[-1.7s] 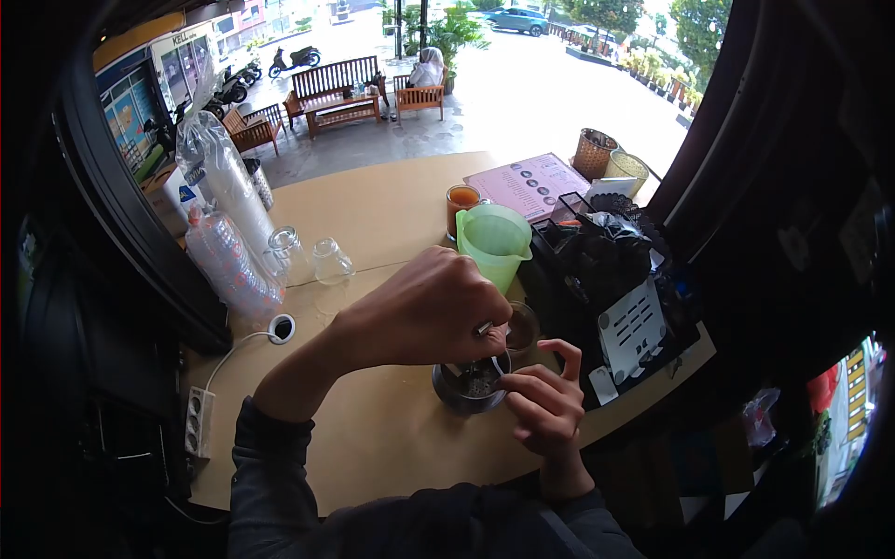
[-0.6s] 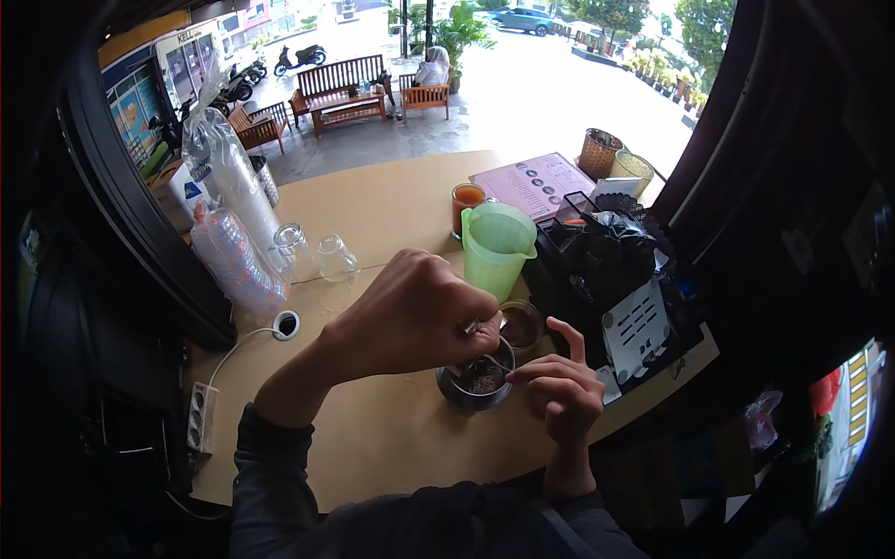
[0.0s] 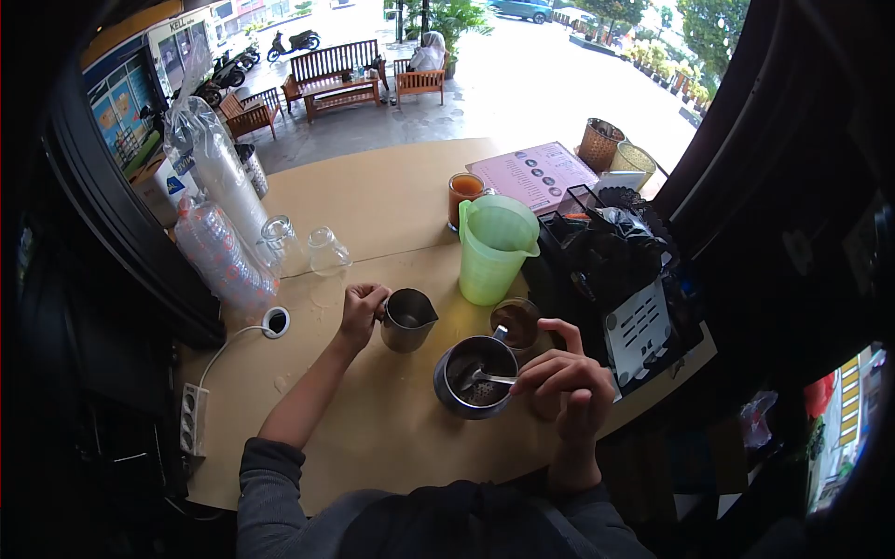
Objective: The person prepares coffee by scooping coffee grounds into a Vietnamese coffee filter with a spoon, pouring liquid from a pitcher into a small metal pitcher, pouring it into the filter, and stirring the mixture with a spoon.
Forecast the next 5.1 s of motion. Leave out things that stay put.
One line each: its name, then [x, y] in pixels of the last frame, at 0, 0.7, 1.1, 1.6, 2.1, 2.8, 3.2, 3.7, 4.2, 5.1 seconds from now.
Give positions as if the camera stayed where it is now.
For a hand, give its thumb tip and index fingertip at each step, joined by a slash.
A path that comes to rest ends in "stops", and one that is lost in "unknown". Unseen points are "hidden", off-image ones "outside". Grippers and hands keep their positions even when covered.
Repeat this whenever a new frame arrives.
small metal pitcher: [407, 319] [414, 325] [418, 327] [420, 328] [419, 328] [424, 331] [425, 330] [425, 330] [413, 305] [404, 312]
metal spoon: [501, 379] [520, 371] stops
green plastic pitcher: [495, 249] [495, 249] [494, 247] [489, 250] [488, 251] [481, 258] [477, 258] [471, 257] [478, 257] [461, 265]
left hand: [388, 287]/[387, 302] [401, 292]/[393, 308] [400, 299]/[399, 317] [400, 302]/[399, 318] [399, 302]/[399, 320] [401, 306]/[397, 326] [401, 307]/[397, 326] [402, 308]/[400, 325] [385, 281]/[380, 299] [374, 287]/[366, 304]
right hand: [577, 402]/[534, 390] [644, 343]/[554, 342] [488, 265]/[520, 203] [474, 265]/[514, 215] [484, 279]/[519, 198] [464, 280]/[506, 219] [476, 285]/[498, 214] [475, 265]/[505, 215] [511, 214]/[487, 219] [484, 229]/[472, 223]

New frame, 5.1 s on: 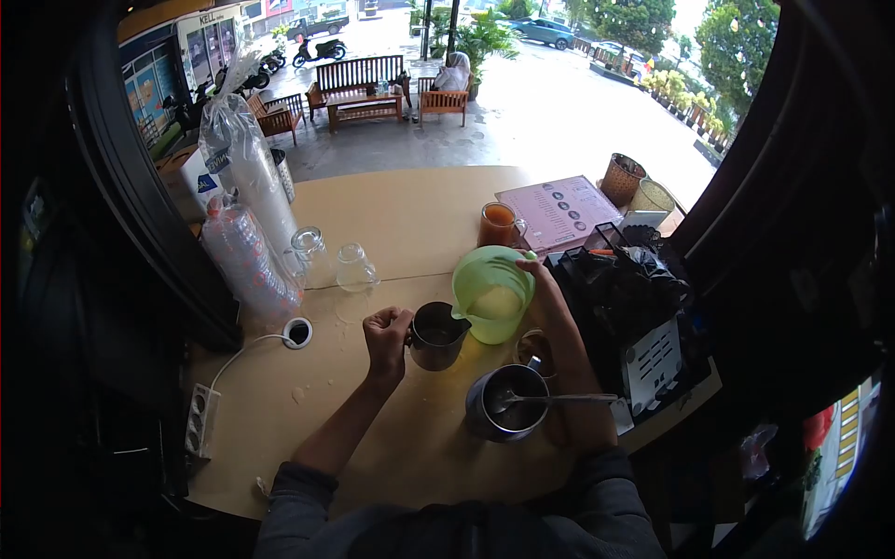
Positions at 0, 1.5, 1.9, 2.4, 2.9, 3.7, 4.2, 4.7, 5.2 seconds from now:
small metal pitcher: [436, 335] [415, 358] [419, 358] [424, 358] [418, 360] [412, 365] [409, 371] stops
green plastic pitcher: [494, 293] [464, 306] [464, 307] [471, 307] [465, 311] [455, 318] [447, 325] [446, 328] [441, 333]
left hand: [408, 309]/[400, 325] [389, 334]/[379, 352] [393, 334]/[382, 352] [398, 333]/[387, 349] [394, 333]/[384, 350] [388, 340]/[379, 357] [384, 346]/[376, 365] stops
right hand: [519, 261]/[506, 253] [484, 273]/[473, 268] [485, 275]/[473, 269] [494, 276]/[481, 269] [488, 282]/[478, 270] [473, 290]/[466, 277] [463, 299]/[457, 286] [459, 304]/[456, 288] [454, 309]/[449, 294]

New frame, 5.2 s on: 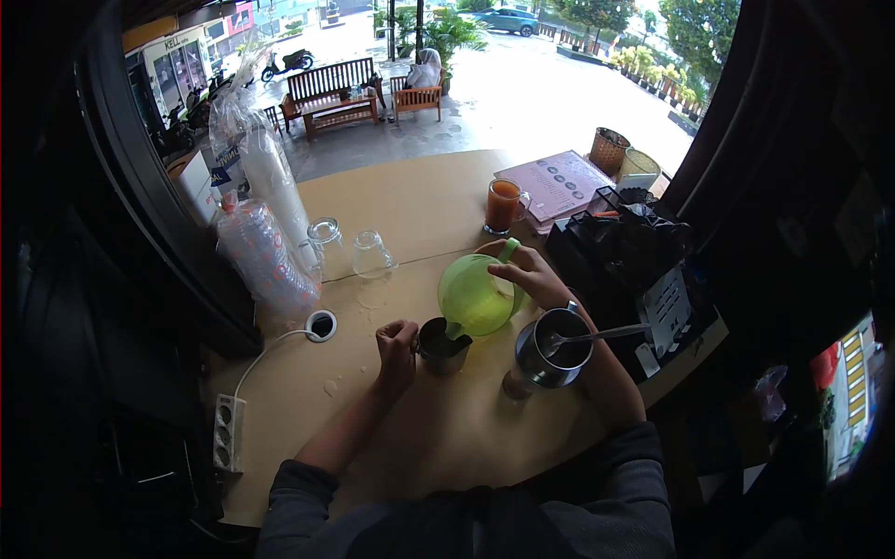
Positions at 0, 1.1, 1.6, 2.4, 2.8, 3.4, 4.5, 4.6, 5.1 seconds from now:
small metal pitcher: [442, 347] [442, 351] [454, 338] [475, 306] [477, 300] [506, 292] [534, 289] [536, 290] [523, 290]
metal spoon: [592, 335] [592, 335] [592, 335] [592, 335] [592, 335] [593, 337] [607, 330] [607, 331] [586, 356]
green plastic pitcher: [478, 295] [474, 300] [492, 282] [532, 257] stops
left hand: [417, 326]/[410, 342] [417, 330]/[408, 345] [428, 316]/[422, 334] [447, 279]/[442, 297] [447, 271]/[443, 289] [483, 249]/[479, 262] [524, 246]/[497, 259] [526, 246]/[499, 260] [505, 246]/[486, 265]
right hand: [490, 268]/[480, 258] [485, 276]/[476, 261] [508, 254]/[496, 244] [568, 219]/[540, 218] [616, 250]/[584, 252] [639, 338]/[614, 322] [670, 343]/[646, 340] [671, 344]/[648, 341] [590, 408]/[603, 386]

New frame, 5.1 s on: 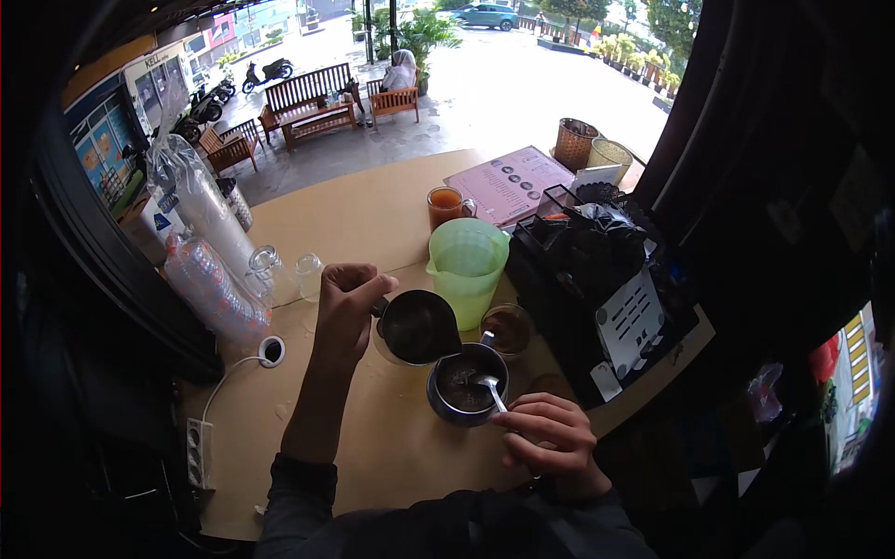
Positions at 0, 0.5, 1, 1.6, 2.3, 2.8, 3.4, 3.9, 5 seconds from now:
small metal pitcher: [417, 327] [408, 332] [412, 334] [426, 322] [432, 324] [414, 323] [389, 357] stops
metal spoon: [496, 398] [490, 383] [497, 379] [496, 397] [498, 384] [494, 396] [499, 379] [499, 388] [516, 383]
metal coffee filter on glass mug: [468, 384] [468, 384] [468, 384] [468, 384] [468, 384] [468, 384] [468, 384] [468, 384] [478, 404]
left hand: [394, 279]/[370, 304] [386, 287]/[369, 304] [390, 289]/[372, 306] [411, 270]/[381, 291] [433, 274]/[402, 291] [391, 278]/[388, 287] [371, 330]/[367, 339] [371, 325]/[366, 337] [485, 437]/[474, 365]
right hand: [489, 462]/[506, 439] [497, 438]/[506, 415] [523, 421]/[519, 401] [485, 463]/[503, 447] [496, 447]/[512, 428] [504, 445]/[511, 423] [559, 407]/[529, 393] [571, 397]/[531, 388] [587, 357]/[564, 362]

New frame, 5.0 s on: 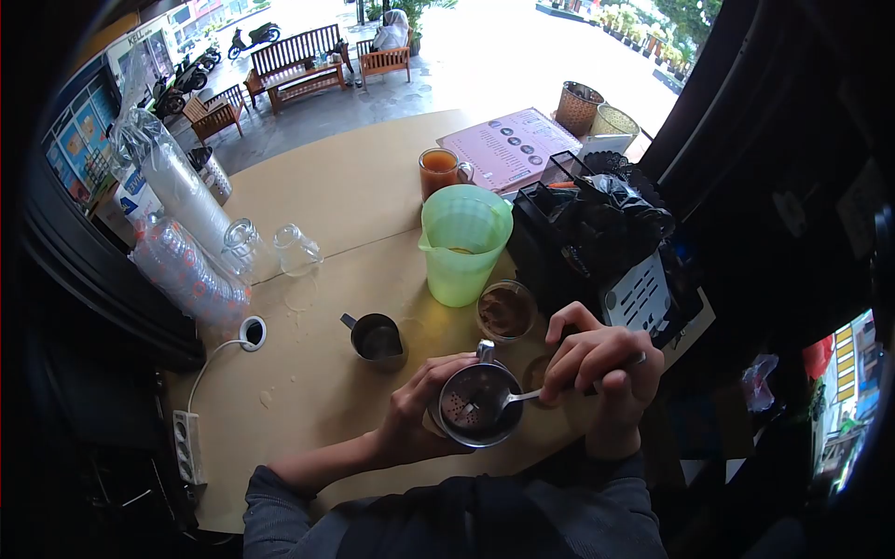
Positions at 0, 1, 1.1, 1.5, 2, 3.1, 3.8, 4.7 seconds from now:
metal spoon: [527, 395] [488, 409] [487, 405] [506, 413] [533, 358] [533, 334] [530, 323] [528, 322]
metal coffee filter on glass mug: [478, 404] [471, 399] [474, 401] [472, 396] [463, 381] stops
left hand: [485, 438]/[475, 362] [487, 430]/[458, 360] [489, 432]/[459, 360] [487, 429]/[460, 356] [480, 412]/[450, 344] stops
right hand: [620, 380]/[586, 376] [543, 452]/[535, 415] [528, 450]/[525, 412] [541, 460]/[540, 418] [654, 413]/[611, 375] [559, 325]/[547, 335] [572, 292]/[556, 306] [565, 282]/[551, 298]

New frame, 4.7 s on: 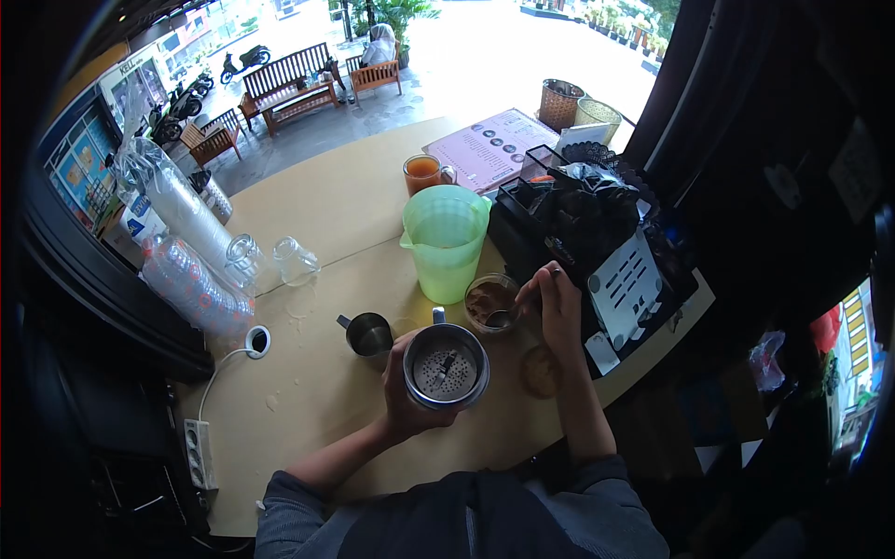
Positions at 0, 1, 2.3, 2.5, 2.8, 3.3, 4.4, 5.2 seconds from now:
metal spoon: [510, 310] [529, 297] [550, 301] [533, 330] [487, 354] [461, 360] [449, 373] [479, 370]
metal coffee filter on glass mug: [446, 366] [445, 368] [442, 369] [442, 369] [440, 370] [440, 370] [438, 376] [432, 386]
left hand: [468, 401]/[426, 335] [468, 398]/[427, 335] [469, 400]/[424, 333] [471, 399]/[424, 332] [468, 396]/[426, 333] [469, 394]/[428, 334] [466, 397]/[429, 332] [338, 326]/[352, 314]
right hand: [543, 268]/[532, 285] [560, 283]/[548, 287] [627, 290]/[608, 294] [631, 311]/[603, 311] [572, 348]/[548, 340] [532, 385]/[518, 365] [480, 403]/[481, 395] [560, 400]/[531, 382]

